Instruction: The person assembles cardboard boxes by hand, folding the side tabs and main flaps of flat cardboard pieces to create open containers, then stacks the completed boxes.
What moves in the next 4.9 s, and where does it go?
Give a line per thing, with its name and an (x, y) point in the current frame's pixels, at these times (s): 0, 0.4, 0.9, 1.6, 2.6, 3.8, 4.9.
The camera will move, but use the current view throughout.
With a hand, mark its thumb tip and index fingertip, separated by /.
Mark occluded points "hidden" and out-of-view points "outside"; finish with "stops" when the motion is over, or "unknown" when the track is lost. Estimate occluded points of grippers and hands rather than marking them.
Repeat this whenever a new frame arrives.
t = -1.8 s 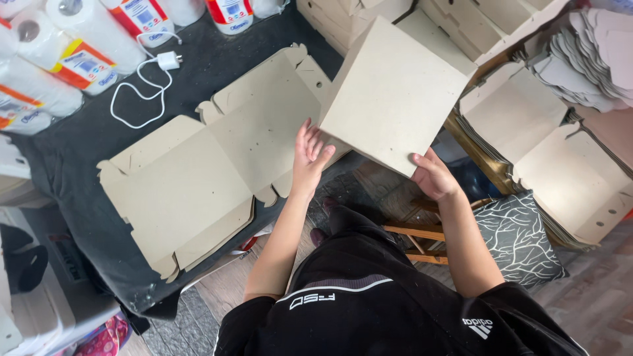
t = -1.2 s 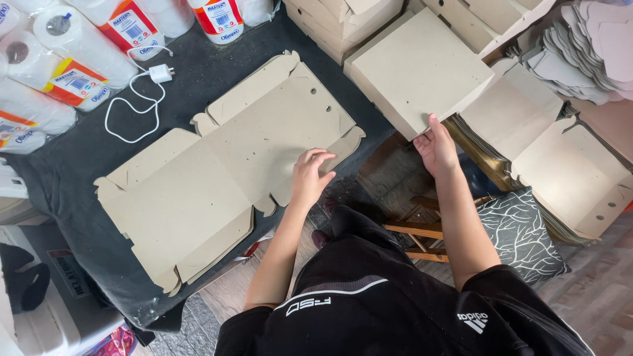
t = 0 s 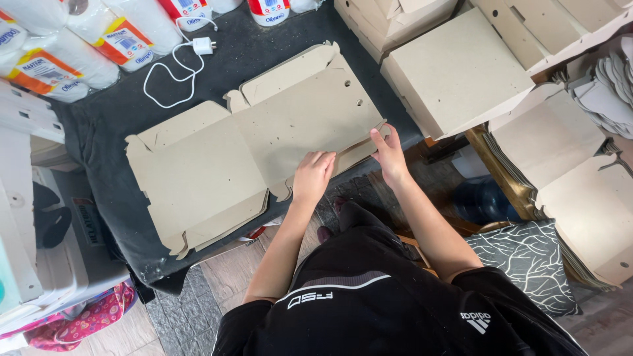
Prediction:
foldable cardboard box blank: (252, 150) (250, 148) (246, 150) (238, 151) (241, 148) (243, 140) (239, 130)
left hand: (332, 159)/(334, 155) (329, 149)/(331, 144) (324, 159)/(329, 153) (327, 165)/(331, 161) (305, 187)/(312, 185) (300, 167)/(302, 162) (258, 117)/(256, 111)
right hand: (376, 129)/(383, 122) (379, 139)/(380, 134) (367, 126)/(374, 107) (352, 126)/(358, 123) (314, 19)/(299, 41) (297, 28)/(289, 27) (299, 160)/(302, 114)

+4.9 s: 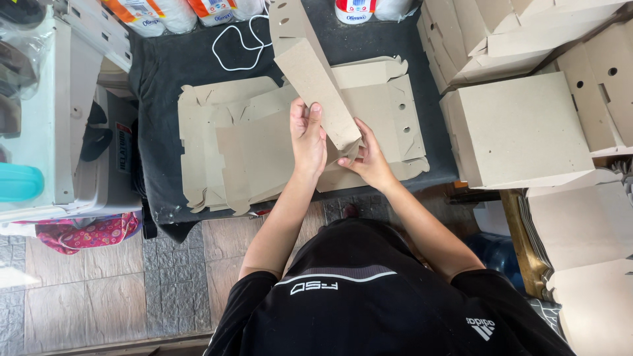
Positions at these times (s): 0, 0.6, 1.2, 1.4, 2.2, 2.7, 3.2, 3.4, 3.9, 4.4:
foldable cardboard box blank: (292, 114) (290, 120) (295, 125) (293, 125) (287, 130) (290, 137) (298, 133) (307, 137) (320, 136) (338, 131)
left hand: (314, 107)/(314, 101) (340, 137)/(339, 127) (336, 153)/(338, 140) (336, 156)/(335, 139) (339, 160)/(335, 138) (338, 163)/(341, 155) (327, 153)/(333, 156) (330, 166)/(334, 157) (268, 235)/(270, 196) (268, 203)/(268, 200)
right hand: (337, 160)/(355, 117) (346, 153)/(372, 140) (353, 166)/(361, 150) (352, 164)/(357, 149) (351, 155)/(356, 146) (349, 155)/(371, 137) (348, 153)/(372, 127) (358, 149)/(381, 124) (376, 140)/(399, 125) (391, 142)/(410, 133)

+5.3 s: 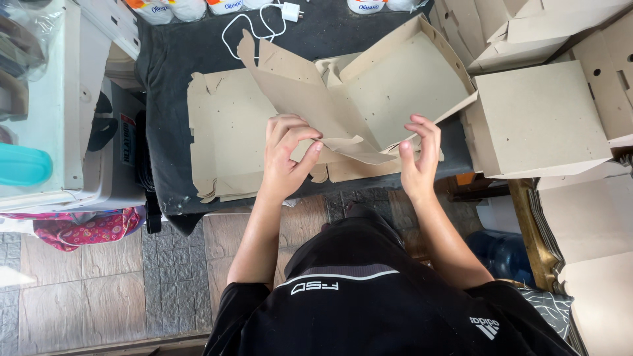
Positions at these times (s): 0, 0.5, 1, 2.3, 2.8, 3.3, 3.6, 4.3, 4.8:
foldable cardboard box blank: (356, 97) (376, 86) (402, 78) (405, 66) (386, 76) (375, 96) (381, 98) (386, 104) (377, 106)
left hand: (321, 141)/(320, 134) (366, 140)/(350, 127) (393, 120)/(406, 108) (408, 109)/(413, 110) (388, 121)/(341, 100) (319, 125)/(299, 101) (326, 136)/(323, 110) (329, 136)/(331, 108) (323, 133)/(325, 106)
right hand: (404, 141)/(407, 125) (382, 144)/(375, 142) (403, 124)/(398, 133) (400, 123)/(395, 121) (364, 148)/(362, 138) (372, 93)/(366, 80) (416, 3)/outside (400, 17)/outside (381, 31)/(372, 1)

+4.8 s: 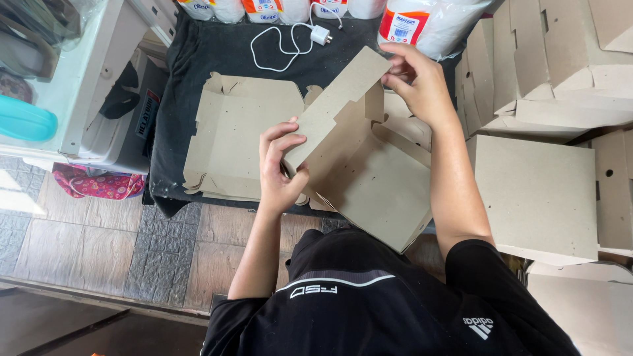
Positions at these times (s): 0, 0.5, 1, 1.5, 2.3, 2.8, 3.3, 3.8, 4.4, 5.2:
foldable cardboard box blank: (361, 150) (354, 151) (358, 151) (361, 150) (377, 159) (381, 169) (369, 157) (370, 147) stops
left hand: (299, 164)/(302, 141) (286, 166)/(283, 142) (293, 159)/(292, 135) (298, 155)/(297, 130) (335, 176)/(331, 146) (333, 187)/(336, 157) (312, 141)/(328, 115) (311, 135)/(326, 106) (310, 117)/(323, 86) (313, 135)/(319, 106)
right hand: (387, 79)/(381, 50) (379, 117)/(379, 119) (376, 124)/(381, 122) (374, 130)/(380, 128) (394, 127)/(395, 123) (395, 139)/(395, 133) (395, 138)/(394, 134) (391, 128)/(390, 128) (394, 130)/(398, 125) (416, 154)/(419, 154)

